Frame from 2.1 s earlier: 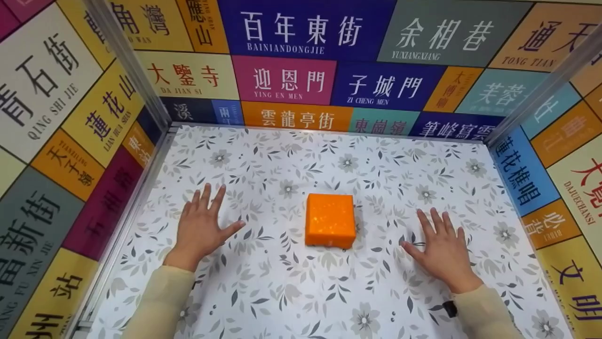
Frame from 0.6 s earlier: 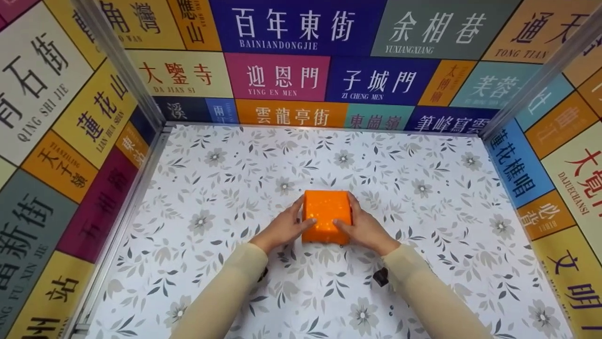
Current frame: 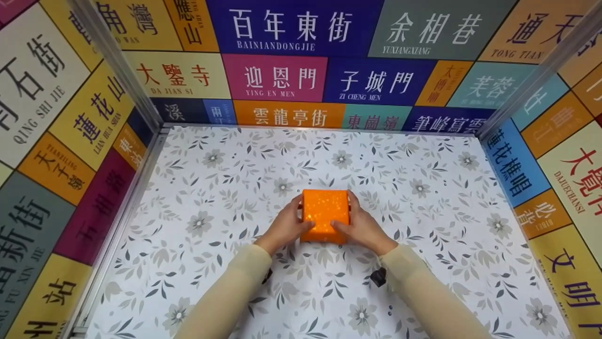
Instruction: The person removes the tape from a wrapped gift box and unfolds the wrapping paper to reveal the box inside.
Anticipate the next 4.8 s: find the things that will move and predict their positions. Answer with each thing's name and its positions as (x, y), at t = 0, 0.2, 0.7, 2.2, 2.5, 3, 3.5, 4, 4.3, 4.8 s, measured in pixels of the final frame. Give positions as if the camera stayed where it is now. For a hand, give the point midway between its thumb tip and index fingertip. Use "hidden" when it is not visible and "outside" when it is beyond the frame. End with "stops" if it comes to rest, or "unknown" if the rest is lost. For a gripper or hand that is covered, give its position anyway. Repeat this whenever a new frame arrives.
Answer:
left hand: (314, 203) (314, 201) (313, 194) (312, 209) (312, 218) stops
right hand: (346, 202) (346, 200) (345, 198) (347, 211) (344, 220) (342, 224) (327, 229) stops

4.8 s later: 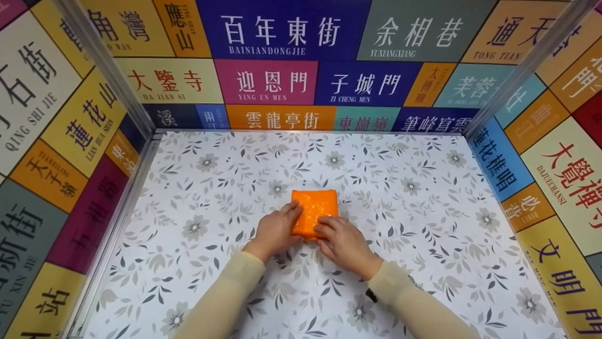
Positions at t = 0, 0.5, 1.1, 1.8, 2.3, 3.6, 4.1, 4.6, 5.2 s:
right hand: (322, 230) (323, 232) (323, 229) (322, 224) (324, 222) (330, 241) (336, 228) (335, 225) (330, 219)

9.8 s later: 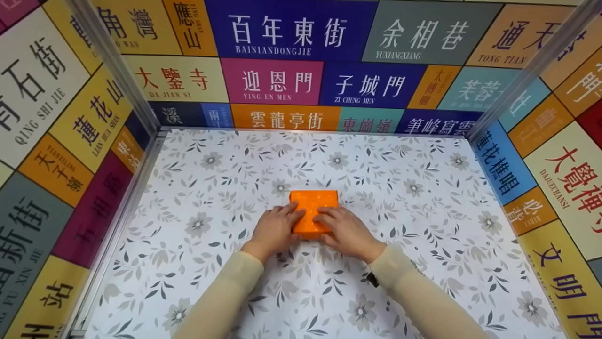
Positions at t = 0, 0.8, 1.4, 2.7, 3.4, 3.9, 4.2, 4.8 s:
right hand: (323, 222) (320, 223) (322, 221) (321, 224) (322, 226) (324, 223) (320, 216) (319, 211)

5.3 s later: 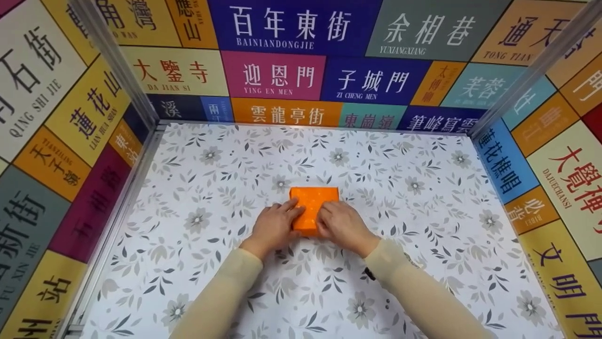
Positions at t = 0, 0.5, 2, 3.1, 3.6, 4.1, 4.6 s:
right hand: (326, 216) (332, 232) (336, 224) (328, 212) (329, 211) (323, 219) (324, 224)

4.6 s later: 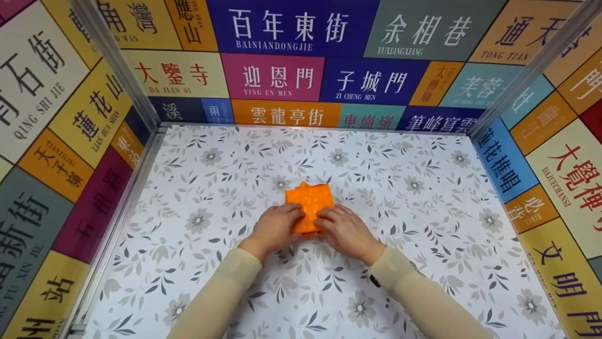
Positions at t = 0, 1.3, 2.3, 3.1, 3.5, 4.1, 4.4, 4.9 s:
left hand: (310, 218) (311, 217) (313, 214) (313, 213) (310, 211) (301, 207) (296, 204) (288, 201)
right hand: (323, 223) (329, 228) (343, 217) (345, 214) (343, 215) (336, 214) (332, 214) (326, 213)

